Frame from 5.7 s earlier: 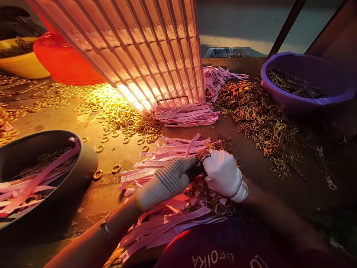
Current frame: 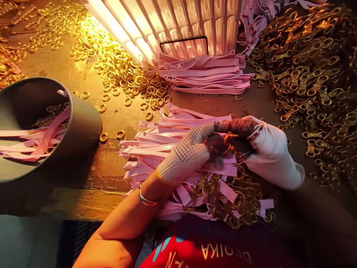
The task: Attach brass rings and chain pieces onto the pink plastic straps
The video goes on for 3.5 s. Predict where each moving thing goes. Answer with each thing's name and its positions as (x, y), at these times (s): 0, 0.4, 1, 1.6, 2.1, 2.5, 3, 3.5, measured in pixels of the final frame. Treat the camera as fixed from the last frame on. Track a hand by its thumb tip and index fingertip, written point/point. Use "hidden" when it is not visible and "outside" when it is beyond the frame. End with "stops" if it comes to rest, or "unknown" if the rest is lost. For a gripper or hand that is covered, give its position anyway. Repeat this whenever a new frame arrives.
bunch of pink straps: (204, 82) (204, 82) (204, 82) (204, 82) (204, 82) (222, 80) (212, 101) (211, 99)
brass ring: hidden hidden (242, 122) (228, 144) (227, 141) (305, 81) outside (338, 57)
left hand: (230, 141)/(235, 134) (202, 129)/(206, 114) (226, 140)/(229, 132) (224, 140)/(218, 151) (227, 140)/(213, 150) (206, 83)/(213, 74) (205, 109)/(217, 98) (229, 96)/(233, 93)
right hand: (232, 141)/(221, 133) (242, 143)/(235, 137) (229, 130)/(233, 126) (234, 150)/(224, 139) (228, 156)/(229, 153) (301, 98)/(294, 112) outside (336, 82)/(324, 78)

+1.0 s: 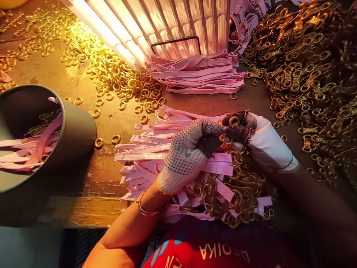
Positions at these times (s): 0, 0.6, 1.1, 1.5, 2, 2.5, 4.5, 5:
bunch of pink straps: (201, 80) (201, 80) (201, 80) (215, 79) (207, 101) (205, 99) (201, 96) (201, 96)
brass ring: (234, 121) (222, 144) (221, 141) (294, 77) outside (325, 52) hidden hidden
pink strap: hidden hidden hidden hidden hidden (228, 85) (214, 145) hidden
left hand: (220, 140)/(223, 132) (218, 140)/(212, 151) (220, 140)/(207, 151) (199, 83)/(206, 74) (199, 109)/(211, 98) (223, 95)/(227, 92) (216, 133)/(220, 139) unknown
right hand: (222, 130)/(226, 126) (229, 149)/(219, 139) (223, 156)/(224, 153) (291, 95)/(286, 109) outside (325, 77)/(313, 74) unknown

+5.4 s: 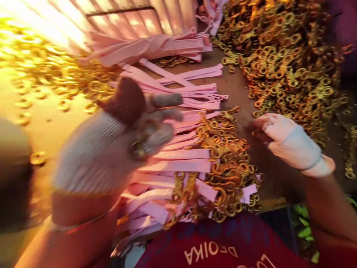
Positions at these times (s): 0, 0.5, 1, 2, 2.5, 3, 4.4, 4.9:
brass ring: hidden (175, 129) (182, 115) (194, 120) (166, 70) (156, 78) (197, 109) (212, 122)
brass chain clasp: (258, 131) (257, 130) (198, 129) (187, 126) (164, 80) (157, 92) (189, 114) (201, 118)
pink strap: hidden hidden hidden hidden (147, 66) (130, 81) (199, 95) (177, 124)
right hand: (260, 137)/(250, 130) (265, 137)/(254, 132) (182, 129)/(169, 108) (187, 134)/(191, 134) (171, 81)/(172, 82) (152, 92)/(158, 98) (207, 126)/(202, 122) (210, 140)/(212, 141)

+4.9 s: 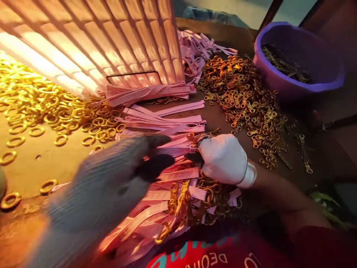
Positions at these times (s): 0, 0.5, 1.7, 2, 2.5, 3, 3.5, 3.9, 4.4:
brass ring: hidden (134, 167) (168, 156) (178, 148) (159, 142) (132, 112) (141, 111) (154, 145) (171, 160)
brass chain clasp: hidden (239, 132) (177, 157) (188, 151) (173, 145) hidden hidden hidden (165, 159)
pink strap: hidden hidden hidden hidden hidden (121, 114) (119, 113) (137, 155) (182, 136)
right hand: (201, 153)/(203, 154) (245, 141)/(235, 137) (178, 155)/(178, 153) (192, 156)/(181, 148) (164, 146)/(167, 146) (123, 120)/(128, 112) (127, 127)/(140, 128) (152, 160)/(140, 158) (174, 155)/(181, 166)

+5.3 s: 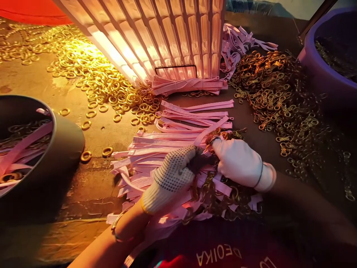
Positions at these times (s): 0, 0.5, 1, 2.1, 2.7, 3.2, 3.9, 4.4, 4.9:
brass ring: (215, 141) (220, 147) hidden hidden hidden hidden hidden hidden hidden
brass chain clasp: (209, 141) (216, 149) hidden hidden hidden hidden hidden hidden hidden
pink strap: (211, 130) (192, 146) hidden hidden hidden hidden hidden hidden hidden
brass ring: hidden hidden (175, 169) (210, 161) (213, 160) (227, 141) (244, 162) (229, 152) (233, 151)
brass chain clasp: hidden hidden (282, 133) (216, 155) (209, 166) (234, 150) (250, 168) (223, 147) (225, 147)
pink strap: hidden hidden hidden hidden hidden (179, 111) (99, 75) (212, 147) (215, 174)
right hand: (223, 155)/(217, 151) (222, 160)/(220, 159) (284, 140)/(280, 139) (209, 165)/(197, 159) (219, 166)/(222, 170) (225, 152)/(226, 159) (247, 167)/(240, 154) (233, 157)/(231, 162) (238, 164)/(228, 162)

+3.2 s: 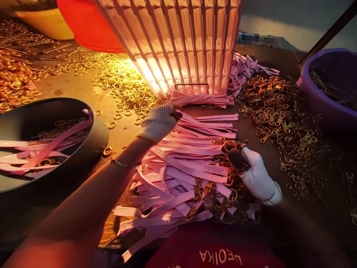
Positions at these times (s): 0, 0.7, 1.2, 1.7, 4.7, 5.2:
brass ring: (229, 147) (243, 167) (231, 158) (234, 158) hidden hidden
brass chain clasp: (234, 155) (248, 173) (226, 152) (227, 154) hidden hidden
pink strap: (190, 120) (142, 91) (216, 152) (217, 177) (181, 169) (181, 169)
left hand: (183, 118)/(183, 115) (162, 84)/(156, 61) (222, 156)/(212, 168) (215, 168)/(216, 175) unknown
right hand: (227, 156)/(227, 164) (245, 172)/(239, 160) (234, 162)/(231, 166) (238, 170)/(229, 167) unknown

